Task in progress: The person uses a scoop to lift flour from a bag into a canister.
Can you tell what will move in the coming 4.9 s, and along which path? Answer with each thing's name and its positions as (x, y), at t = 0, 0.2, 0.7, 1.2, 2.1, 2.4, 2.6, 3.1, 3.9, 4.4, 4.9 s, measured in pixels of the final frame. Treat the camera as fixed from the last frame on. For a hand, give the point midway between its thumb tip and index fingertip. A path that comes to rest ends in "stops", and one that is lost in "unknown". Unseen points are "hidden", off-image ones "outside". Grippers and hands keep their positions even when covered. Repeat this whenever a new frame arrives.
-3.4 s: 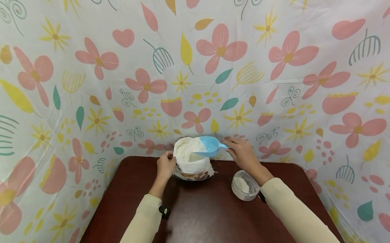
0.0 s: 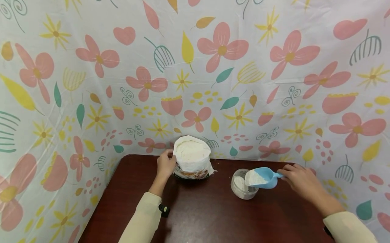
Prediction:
light blue plastic scoop: (264, 178) (264, 177) (263, 176) (262, 174) (260, 172) (260, 172) (258, 170) (261, 171) (263, 177) (264, 177) (260, 173)
right hand: (285, 176) (284, 174) (280, 169) (277, 165) (274, 162) (272, 162) (272, 161) (279, 164) (288, 181) (289, 186) (284, 184)

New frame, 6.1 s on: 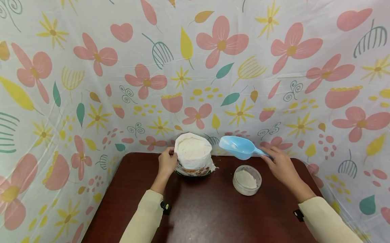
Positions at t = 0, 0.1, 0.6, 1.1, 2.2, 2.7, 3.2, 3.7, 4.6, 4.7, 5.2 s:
light blue plastic scoop: (241, 147) (238, 146) (229, 141) (219, 140) (211, 139) (207, 141) (204, 143) stops
right hand: (266, 152) (263, 151) (252, 142) (240, 135) (226, 129) (222, 132) (218, 134) (214, 137) (214, 138) (215, 138) (219, 138)

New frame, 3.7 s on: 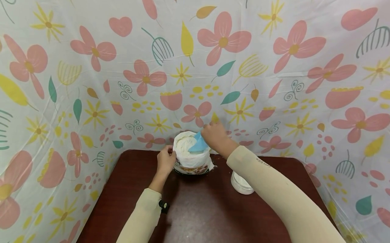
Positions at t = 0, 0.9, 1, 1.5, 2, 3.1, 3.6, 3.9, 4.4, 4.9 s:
light blue plastic scoop: (200, 143) (200, 143) (200, 143) (202, 142) (204, 142) (208, 142) (212, 143) (218, 144) (229, 148) (242, 154)
right hand: (214, 135) (214, 137) (214, 137) (218, 137) (223, 138) (230, 143) (234, 145) (241, 146) (255, 151) (268, 160)

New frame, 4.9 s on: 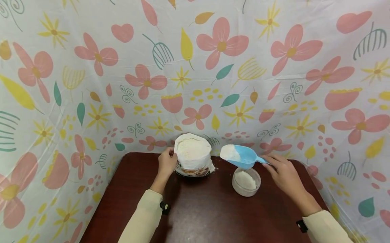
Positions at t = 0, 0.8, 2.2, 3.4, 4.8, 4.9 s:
light blue plastic scoop: (242, 156) (258, 170) (265, 176) (266, 175) stops
right hand: (268, 161) (285, 176) (287, 174) (285, 169) (280, 164) (280, 163)

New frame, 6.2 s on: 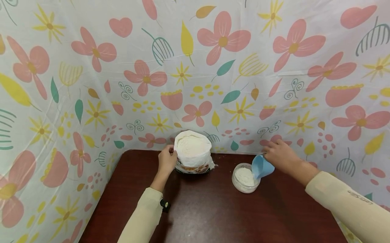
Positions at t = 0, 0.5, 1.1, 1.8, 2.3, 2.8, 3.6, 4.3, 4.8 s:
light blue plastic scoop: (263, 166) (264, 165) (263, 166) (265, 173) (265, 173) (262, 169) (254, 153) (235, 145) (222, 140)
right hand: (276, 157) (279, 155) (284, 161) (288, 174) (291, 182) (287, 179) (281, 161) (262, 148) (245, 138)

